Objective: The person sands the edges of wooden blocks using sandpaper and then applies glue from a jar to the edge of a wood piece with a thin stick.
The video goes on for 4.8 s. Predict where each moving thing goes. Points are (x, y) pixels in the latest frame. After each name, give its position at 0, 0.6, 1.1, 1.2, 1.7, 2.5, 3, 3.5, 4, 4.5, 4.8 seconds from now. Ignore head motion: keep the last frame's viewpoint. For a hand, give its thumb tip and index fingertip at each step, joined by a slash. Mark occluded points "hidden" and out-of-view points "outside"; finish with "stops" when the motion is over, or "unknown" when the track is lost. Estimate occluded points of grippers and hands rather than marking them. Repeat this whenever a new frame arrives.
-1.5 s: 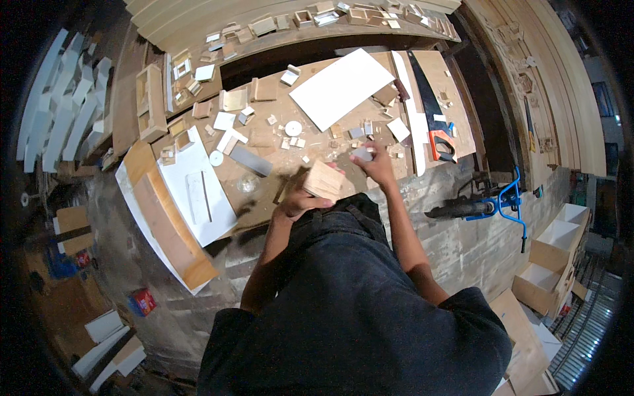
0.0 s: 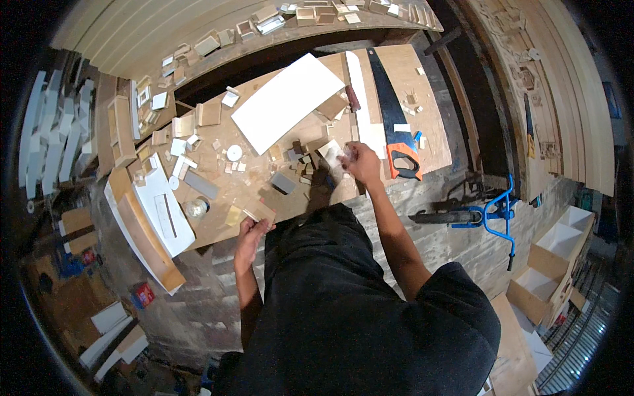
square plywood piece: (258, 212) (266, 203) (254, 185) (250, 197) (219, 210) (198, 229) (207, 218) (201, 240) (213, 244) (219, 242) (226, 232)
curled reddish-gray sandpaper: (353, 97) (355, 101) (290, 166) (229, 196) (212, 206) (190, 231) (174, 249) (169, 237) (185, 232) (200, 256) (201, 248)
left hand: (265, 220)/(262, 201) (266, 214)/(271, 192) (256, 202)/(250, 176) (250, 206)/(251, 189) (212, 223)/(210, 212) (171, 210)/(206, 195) (190, 207)/(217, 199) (185, 210)/(217, 203) (206, 220)/(225, 225) (218, 223)/(230, 222) (227, 226)/(240, 223)
right hand: (340, 158)/(350, 146) (359, 112)/(366, 114) (305, 181)/(297, 171) (272, 198)/(253, 191) (253, 206)/(242, 192) (220, 238)/(219, 226) (221, 258)/(197, 243) (218, 247)/(191, 232) (235, 239)/(204, 230) (247, 253)/(222, 248) (246, 252)/(219, 241)

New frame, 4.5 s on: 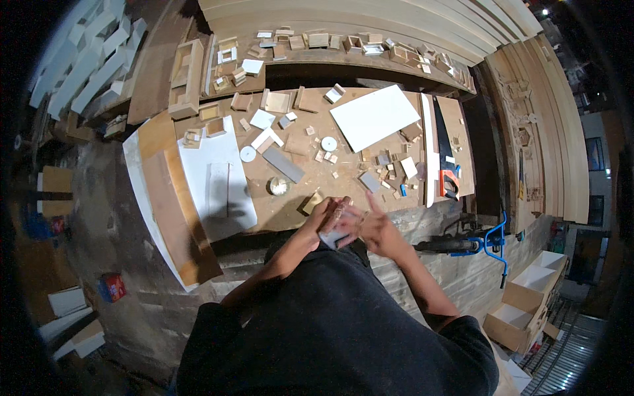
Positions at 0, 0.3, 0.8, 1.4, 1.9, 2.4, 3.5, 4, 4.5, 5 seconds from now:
square plywood piece: (330, 222) (332, 214) (333, 211) (328, 215) (314, 216) (299, 216) (303, 207) (233, 336) (300, 339) (292, 248)
curled reddish-gray sandpaper: (336, 226) (346, 216) (352, 213) (334, 197) (332, 197) (329, 209) (314, 231) (334, 201) (352, 199) (377, 189)
left hand: (338, 200)/(349, 202) (343, 206)/(346, 208) (336, 194)/(350, 198) (313, 185)/(329, 173) (182, 355)/(225, 269) (273, 191)/(298, 179) (271, 191)/(313, 186) outside/(209, 361) outside (220, 233)/(280, 177)
right hand: (369, 232)/(345, 224) (371, 230)/(349, 215) (359, 227)/(361, 213) (338, 215)/(341, 208) (336, 212)/(340, 209) (339, 227)/(341, 222) (329, 246)/(315, 229) (346, 221)/(337, 206) (361, 216)/(352, 203) (381, 209)/(375, 191)

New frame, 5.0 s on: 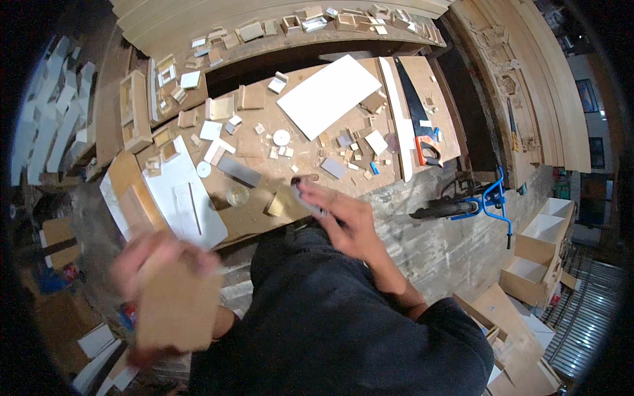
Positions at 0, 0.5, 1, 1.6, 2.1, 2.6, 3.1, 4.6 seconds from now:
square plywood piece: (178, 302) (319, 196) (372, 177) (373, 164) (340, 196) (299, 194) (295, 176) (286, 173)
curled reddish-gray sandpaper: (307, 194) (336, 171) (383, 154) (399, 133) (364, 127) (390, 134) (399, 152) (307, 167)
left hand: (118, 304)/(156, 238) (278, 173)/(322, 155) (342, 151)/(373, 143) (345, 144)/(363, 139) (306, 184)/(324, 170) (261, 183)/(292, 166) (268, 162)/(306, 150) (246, 166)/(286, 143)
right hand: (318, 215)/(303, 198) (362, 220)/(336, 185) (404, 192)/(385, 164) (407, 133)/(400, 130) (363, 129)/(365, 129) (386, 129)/(388, 125) (405, 147)/(393, 148) (319, 184)/(302, 177)

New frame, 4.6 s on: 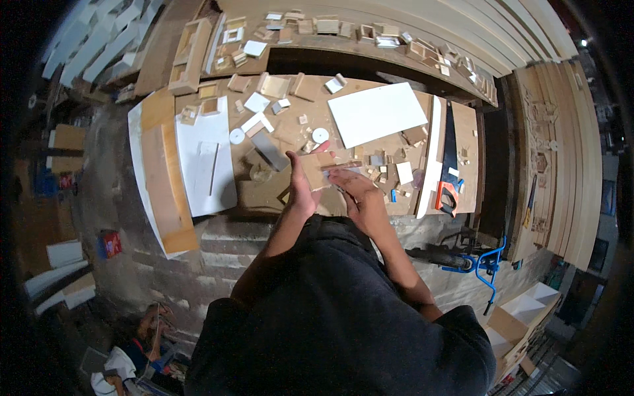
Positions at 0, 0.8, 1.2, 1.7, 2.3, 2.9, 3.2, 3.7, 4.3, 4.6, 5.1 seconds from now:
square plywood piece: (317, 170) (271, 173) (273, 184) (280, 190) (294, 200) (297, 203) (298, 197) (292, 194) (280, 203) (285, 180) (291, 194)
curled reddish-gray sandpaper: (340, 172) (305, 164) (282, 180) (289, 184) (302, 182) (314, 188) (304, 195) (359, 193) (299, 184) (305, 195) (306, 175)
left hand: (284, 150)/(326, 143) (230, 166)/(269, 143) (235, 175)/(276, 151) (244, 177)/(286, 158) (298, 205)/(302, 185) (295, 206)/(306, 188) (293, 203)/(304, 188) (293, 204)/(299, 180) (280, 198)/(286, 178) (287, 189)/(284, 170) (296, 202)/(300, 196)
right hand: (344, 192)/(332, 180) (315, 190)/(297, 170) (297, 205)/(277, 190) (302, 214)/(281, 203) (314, 201)/(297, 184) (318, 211)/(304, 192) (314, 212)/(310, 180) (357, 210)/(359, 191) (297, 224)/(281, 195) (313, 228)/(295, 201) (307, 194)/(299, 176)

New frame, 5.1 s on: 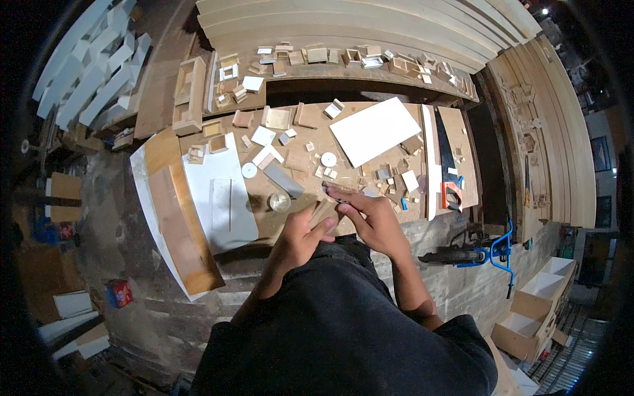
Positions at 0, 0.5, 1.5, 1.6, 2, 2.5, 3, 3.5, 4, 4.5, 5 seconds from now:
square plywood piece: (323, 213) (317, 220) (321, 201) (319, 201) (301, 182) (312, 180) (314, 176) (316, 188) (310, 195) (318, 197) (330, 198)
curled reddish-gray sandpaper: (339, 191) (335, 198) (338, 175) (336, 175) (336, 170) (345, 164) (359, 163) (348, 172) (339, 176) (341, 181) (356, 187)
left hand: (331, 218)/(331, 214) (319, 221)/(320, 201) (302, 192)/(328, 186) (299, 188)/(327, 185) (284, 184)/(301, 166) (285, 184)/(306, 173) (290, 182)/(307, 174) (304, 189)/(314, 180) (302, 196)/(307, 184) (303, 202)/(314, 187) (343, 220)/(318, 170)
right hand: (343, 209)/(332, 193) (335, 205)/(332, 195) (334, 202)/(324, 185) (333, 202)/(324, 184) (336, 198)/(333, 175) (332, 197)/(330, 174) (346, 187)/(351, 167) (347, 189)/(346, 179) (342, 191)/(338, 180) (346, 190)/(344, 188) (364, 212)/(356, 194)

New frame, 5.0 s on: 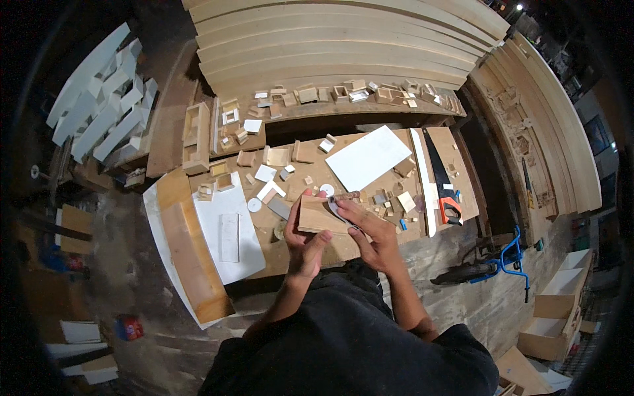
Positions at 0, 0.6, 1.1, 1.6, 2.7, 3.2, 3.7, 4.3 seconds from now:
square plywood piece: (321, 215) (381, 222) (421, 224) (427, 233) (447, 222) (439, 218) (426, 219) (406, 230)
curled reddish-gray sandpaper: (343, 203) (399, 208) (435, 214) (449, 222) (449, 208) (448, 213) (459, 202) (417, 205)
left hand: (333, 232)/(310, 192) (390, 241)/(365, 195) (429, 251)/(414, 206) (435, 247)/(422, 210) (439, 240)/(448, 189) (452, 238)/(437, 183) (441, 236)/(412, 190) (420, 231)/(414, 224)
right hand: (353, 225)/(343, 208) (404, 234)/(394, 219) (444, 227)/(442, 213) (456, 236)/(453, 223) (448, 214)/(443, 205) (445, 210)/(436, 209) (459, 202)/(456, 196) (427, 223)/(421, 210)

